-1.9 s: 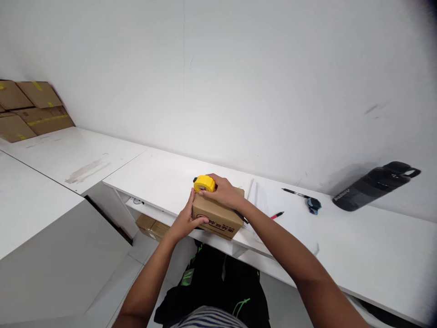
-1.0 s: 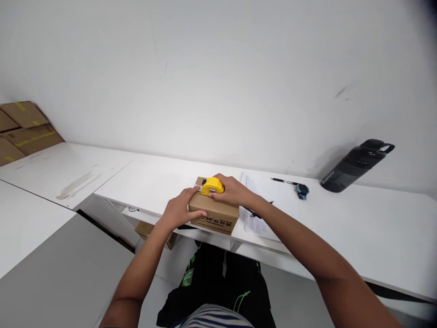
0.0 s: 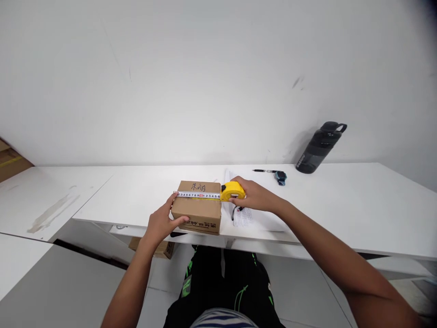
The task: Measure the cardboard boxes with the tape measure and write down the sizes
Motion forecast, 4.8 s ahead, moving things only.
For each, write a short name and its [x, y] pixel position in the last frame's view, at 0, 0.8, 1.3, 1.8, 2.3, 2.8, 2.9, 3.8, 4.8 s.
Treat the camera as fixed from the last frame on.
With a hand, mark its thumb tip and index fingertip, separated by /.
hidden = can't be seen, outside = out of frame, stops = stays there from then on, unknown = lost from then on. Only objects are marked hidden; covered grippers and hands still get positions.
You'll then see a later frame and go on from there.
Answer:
red pen: [240, 209] [248, 201] [282, 211] [274, 210] [274, 212] [277, 207] [277, 202] [266, 200] [263, 199]
white paper sheets: [253, 202] [253, 202] [253, 202] [253, 202] [253, 202] [253, 202] [255, 194] [253, 193] [250, 193]
right hand: [233, 200]/[231, 192] [256, 200]/[251, 195] [264, 201]/[263, 201] [252, 209]/[256, 219] [253, 211]/[258, 221] [254, 206]/[256, 215] [255, 197]/[256, 206] [247, 196]/[254, 206] [245, 197]/[250, 206]

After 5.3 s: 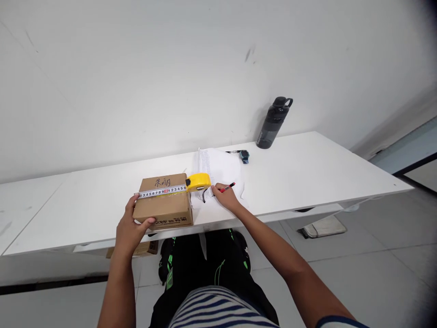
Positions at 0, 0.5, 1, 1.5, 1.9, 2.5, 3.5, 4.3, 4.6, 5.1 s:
small cardboard box with yellow tape: [164, 200] [166, 201] [164, 199] [165, 199] [166, 201] [165, 203] [165, 212] [170, 202] [165, 204] [172, 208]
yellow tape measure: [199, 181] [199, 181] [199, 181] [199, 181] [199, 181] [199, 181] [192, 190] [194, 181] [169, 181] [150, 187]
red pen: [226, 188] [227, 188] [227, 187] [228, 187] [229, 187] [230, 190] [220, 199] stops
left hand: [150, 214]/[137, 195] [151, 215]/[137, 196] [151, 214]/[137, 195] [151, 214]/[137, 195] [151, 215]/[137, 195] [152, 217]/[138, 197] [135, 212]/[141, 206] [155, 202]/[137, 188] [143, 186]/[140, 176] [147, 201]/[145, 190]
right hand: [212, 186]/[219, 194] [213, 187]/[220, 194] [215, 185]/[224, 192] [215, 186]/[224, 192] [217, 185]/[225, 192] [220, 183]/[219, 189] [184, 205]/[190, 187] [183, 194]/[195, 176] [154, 198]/[165, 181] [141, 196]/[136, 181]

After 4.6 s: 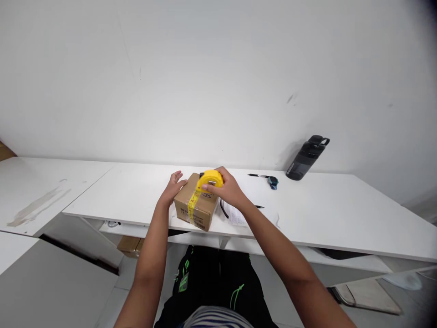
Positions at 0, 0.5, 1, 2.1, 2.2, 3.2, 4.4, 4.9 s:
small cardboard box with yellow tape: [196, 202] [203, 206] [203, 200] [196, 186] stops
yellow tape measure: [211, 179] [189, 183] [234, 193] [228, 259] [227, 268] [246, 241] [234, 222] [234, 219]
red pen: [257, 207] [257, 207] [257, 207] [257, 207] [257, 207] [267, 205] stops
white paper sheets: [251, 202] [251, 202] [251, 202] [251, 202] [251, 202] [251, 202] [253, 213] [252, 215]
left hand: [185, 180]/[182, 173] [188, 192]/[185, 184] [188, 191]/[186, 184] unknown
right hand: [203, 187]/[210, 178] [186, 186]/[184, 174] [229, 198]/[229, 184] unknown

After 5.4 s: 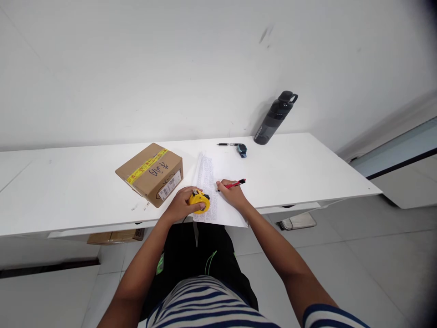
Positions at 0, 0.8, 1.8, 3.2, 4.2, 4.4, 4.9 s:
small cardboard box with yellow tape: [151, 174] [151, 174] [151, 174] [141, 188] [152, 195] [150, 192] [150, 188]
yellow tape measure: [199, 202] [199, 202] [198, 202] [179, 193] [129, 178] [163, 177] [174, 171]
red pen: [233, 185] [233, 185] [227, 183] [213, 210] stops
left hand: [204, 205]/[203, 197] [204, 204]/[203, 198] [201, 203]/[197, 195] [128, 201]/[109, 185] [129, 196]/[123, 184] stops
right hand: [218, 182]/[223, 191] [219, 182]/[223, 190] [226, 179]/[223, 172] [168, 200]/[186, 174] [132, 187]/[119, 172] [163, 185]/[153, 168] [173, 180]/[164, 158]

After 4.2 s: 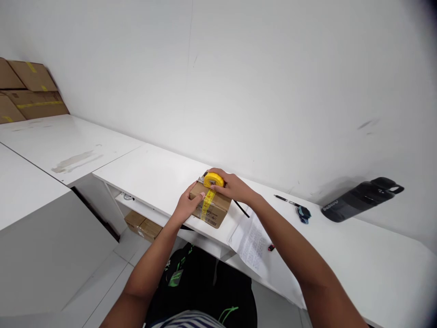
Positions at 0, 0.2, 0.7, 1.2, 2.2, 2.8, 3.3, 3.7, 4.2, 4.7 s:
small cardboard box with yellow tape: [211, 202] [211, 199] [214, 196] [217, 202] [224, 215] [228, 209] [228, 210] [226, 217] [220, 205] [220, 197]
yellow tape measure: [214, 180] [238, 192] [248, 193] [199, 175] [228, 192] [269, 214] [271, 216] [226, 190] [254, 180] [227, 176]
right hand: [214, 188]/[209, 174] [237, 198]/[232, 182] [246, 199]/[244, 179] [198, 180]/[194, 167] [227, 199]/[224, 179] [268, 222]/[264, 201] [271, 225]/[266, 203] [226, 198]/[223, 177] [247, 188]/[257, 169] [225, 183]/[226, 166]

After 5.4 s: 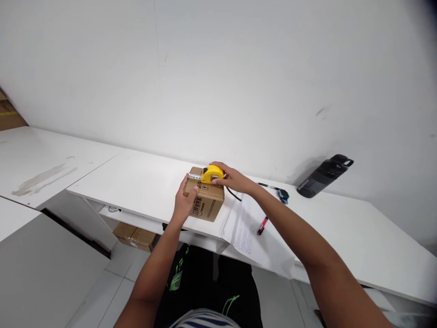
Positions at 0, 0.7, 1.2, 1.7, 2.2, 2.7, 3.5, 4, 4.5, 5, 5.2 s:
small cardboard box with yellow tape: [206, 196] [206, 194] [205, 194] [204, 198] [204, 185] stops
yellow tape measure: [212, 175] [236, 182] [238, 182] [192, 168] [251, 245] [255, 246] [250, 236] stops
red pen: [263, 225] [263, 225] [263, 225] [263, 225] [263, 225] [268, 216] [282, 216] stops
left hand: [196, 187]/[188, 175] [196, 186]/[190, 174] [196, 185]/[190, 173] [195, 184]/[181, 175] [247, 260]/[238, 225] [260, 253]/[254, 239] [257, 240]/[250, 230] stops
right hand: [213, 182]/[208, 167] [237, 189]/[233, 173] [238, 189]/[234, 173] [193, 175]/[190, 161] [252, 266]/[260, 240] [272, 217]/[266, 210] [262, 208]/[265, 221] [262, 209]/[265, 221] stops

